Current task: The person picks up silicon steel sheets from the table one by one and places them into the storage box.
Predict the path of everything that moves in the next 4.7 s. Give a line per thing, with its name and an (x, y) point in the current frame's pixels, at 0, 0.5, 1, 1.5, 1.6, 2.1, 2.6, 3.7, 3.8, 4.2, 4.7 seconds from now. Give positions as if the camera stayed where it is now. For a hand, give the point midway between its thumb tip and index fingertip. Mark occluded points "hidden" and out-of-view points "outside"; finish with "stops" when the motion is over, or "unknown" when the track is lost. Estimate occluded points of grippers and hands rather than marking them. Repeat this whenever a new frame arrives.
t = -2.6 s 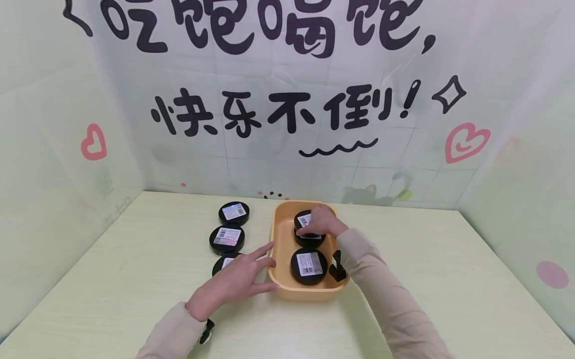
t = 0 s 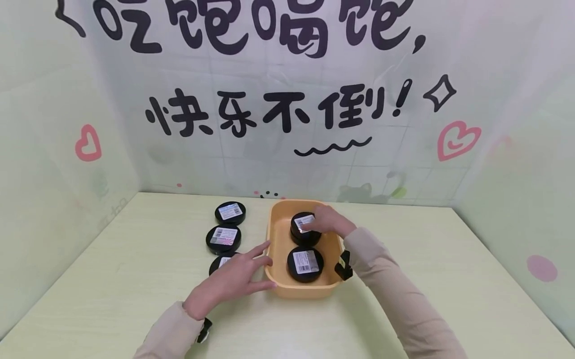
black round steel disc with label: (224, 266) (224, 266) (224, 266) (224, 266) (224, 266) (224, 266) (224, 266) (234, 269) stops
left hand: (267, 275) (267, 274) (267, 274) (267, 274) (267, 274) (268, 269) (244, 258) (231, 270) (232, 270) (231, 275) (229, 275)
right hand: (299, 225) (319, 218) (325, 232) (327, 235) stops

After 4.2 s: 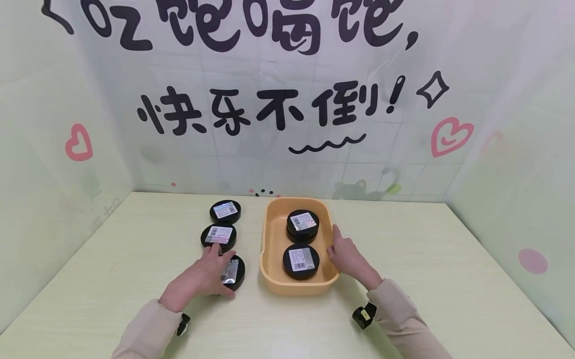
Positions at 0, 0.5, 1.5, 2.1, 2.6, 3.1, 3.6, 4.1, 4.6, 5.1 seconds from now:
black round steel disc with label: (228, 271) (229, 271) (233, 256) (257, 240) (276, 239) (287, 243) (294, 250) (299, 254) (299, 256) (302, 257)
left hand: (226, 274) (224, 274) (227, 256) (252, 241) (273, 240) (283, 244) (291, 250) (294, 254) (295, 256) (297, 256)

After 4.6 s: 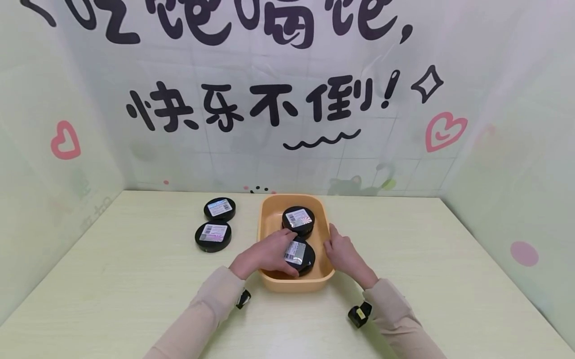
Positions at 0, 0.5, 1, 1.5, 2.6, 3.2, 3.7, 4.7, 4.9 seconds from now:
left hand: (290, 254) (293, 254) (296, 252) (294, 252) (289, 252) (266, 229) (239, 223) (221, 222) (220, 223)

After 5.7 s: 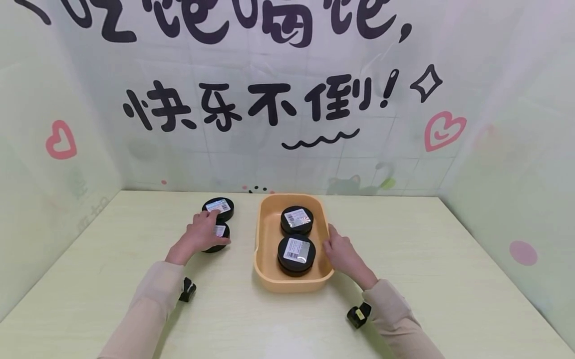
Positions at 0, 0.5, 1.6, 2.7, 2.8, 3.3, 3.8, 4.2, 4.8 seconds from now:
black round steel disc with label: (213, 234) (213, 234) (213, 236) (220, 230) (223, 228) (234, 217) (249, 212) (262, 211) (273, 208)
left hand: (217, 225) (213, 230) (210, 237) (215, 229) (216, 226) (227, 217) (243, 211) (255, 210) (268, 209)

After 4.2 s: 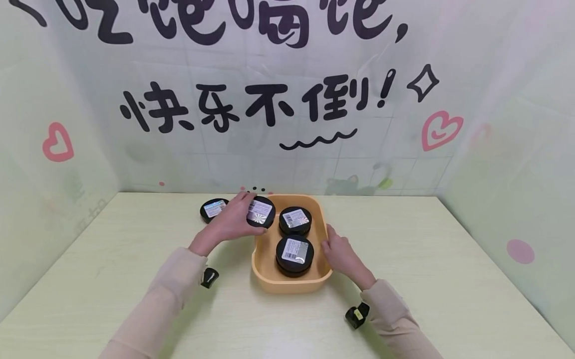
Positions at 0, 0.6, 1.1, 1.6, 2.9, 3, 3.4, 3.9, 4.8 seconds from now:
black round steel disc with label: (260, 211) (271, 209) (278, 207) (283, 206) (292, 213) stops
left hand: (253, 211) (266, 209) (271, 207) (277, 206) (284, 217) (284, 217) (285, 219) stops

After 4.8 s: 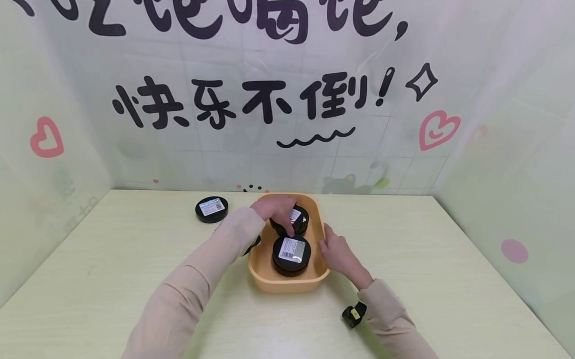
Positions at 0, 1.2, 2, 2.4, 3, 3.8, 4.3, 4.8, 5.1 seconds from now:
left hand: (286, 220) (291, 222) (289, 218) (290, 211) (280, 194) (238, 192) (220, 198) (214, 206) (211, 210)

